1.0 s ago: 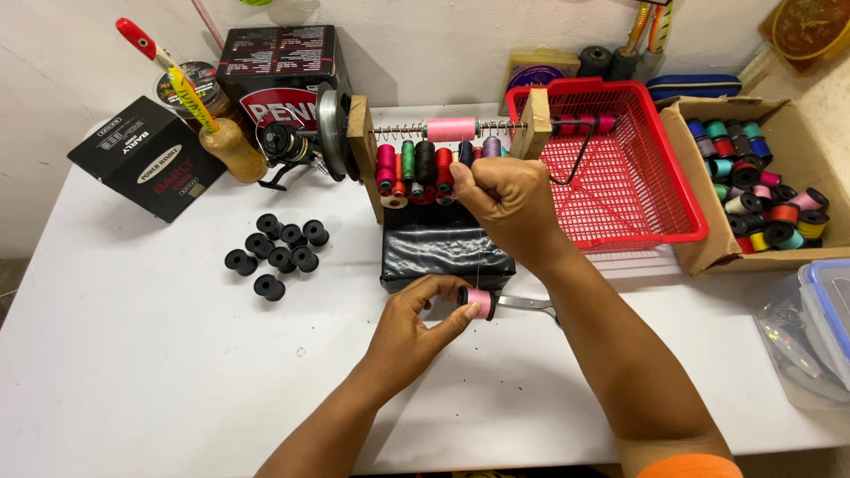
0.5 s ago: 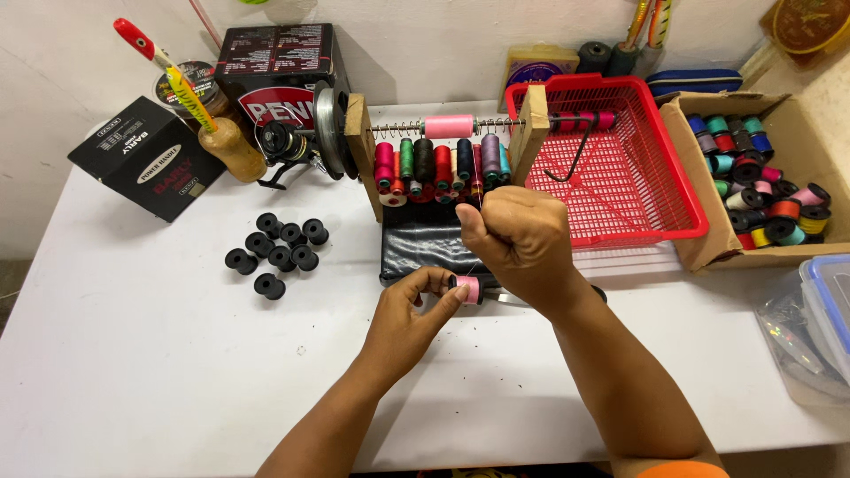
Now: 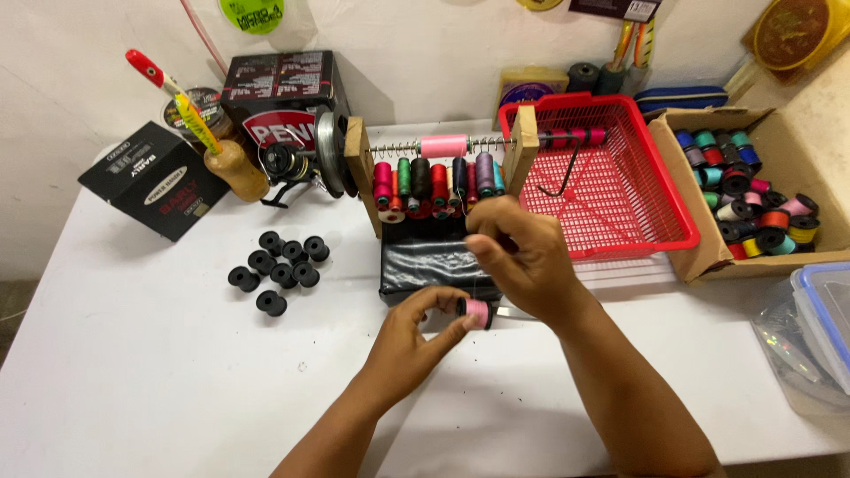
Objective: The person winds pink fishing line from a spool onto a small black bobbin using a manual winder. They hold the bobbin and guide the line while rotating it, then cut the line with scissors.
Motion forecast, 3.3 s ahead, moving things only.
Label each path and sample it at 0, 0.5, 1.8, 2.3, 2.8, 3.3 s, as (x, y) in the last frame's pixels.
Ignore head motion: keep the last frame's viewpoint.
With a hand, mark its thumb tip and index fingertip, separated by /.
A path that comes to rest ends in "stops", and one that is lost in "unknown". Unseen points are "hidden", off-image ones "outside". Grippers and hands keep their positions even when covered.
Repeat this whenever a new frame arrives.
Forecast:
black bobbin with pink line: (475, 313) (468, 368) (428, 408) (439, 417) (389, 383) (456, 312)
black-handled scissors: (518, 313) (518, 313) (572, 385) (479, 454) (467, 370) (484, 362)
left hand: (475, 318)/(472, 306) (465, 373)/(464, 359) (416, 417)/(423, 387) (427, 426)/(436, 395) (382, 399)/(387, 364) (451, 335)/(443, 289)
right hand: (474, 241)/(472, 236) (586, 317)/(565, 303) (588, 386)/(565, 351) (533, 459)/(473, 409) (505, 372)/(479, 350) (506, 359)/(487, 332)

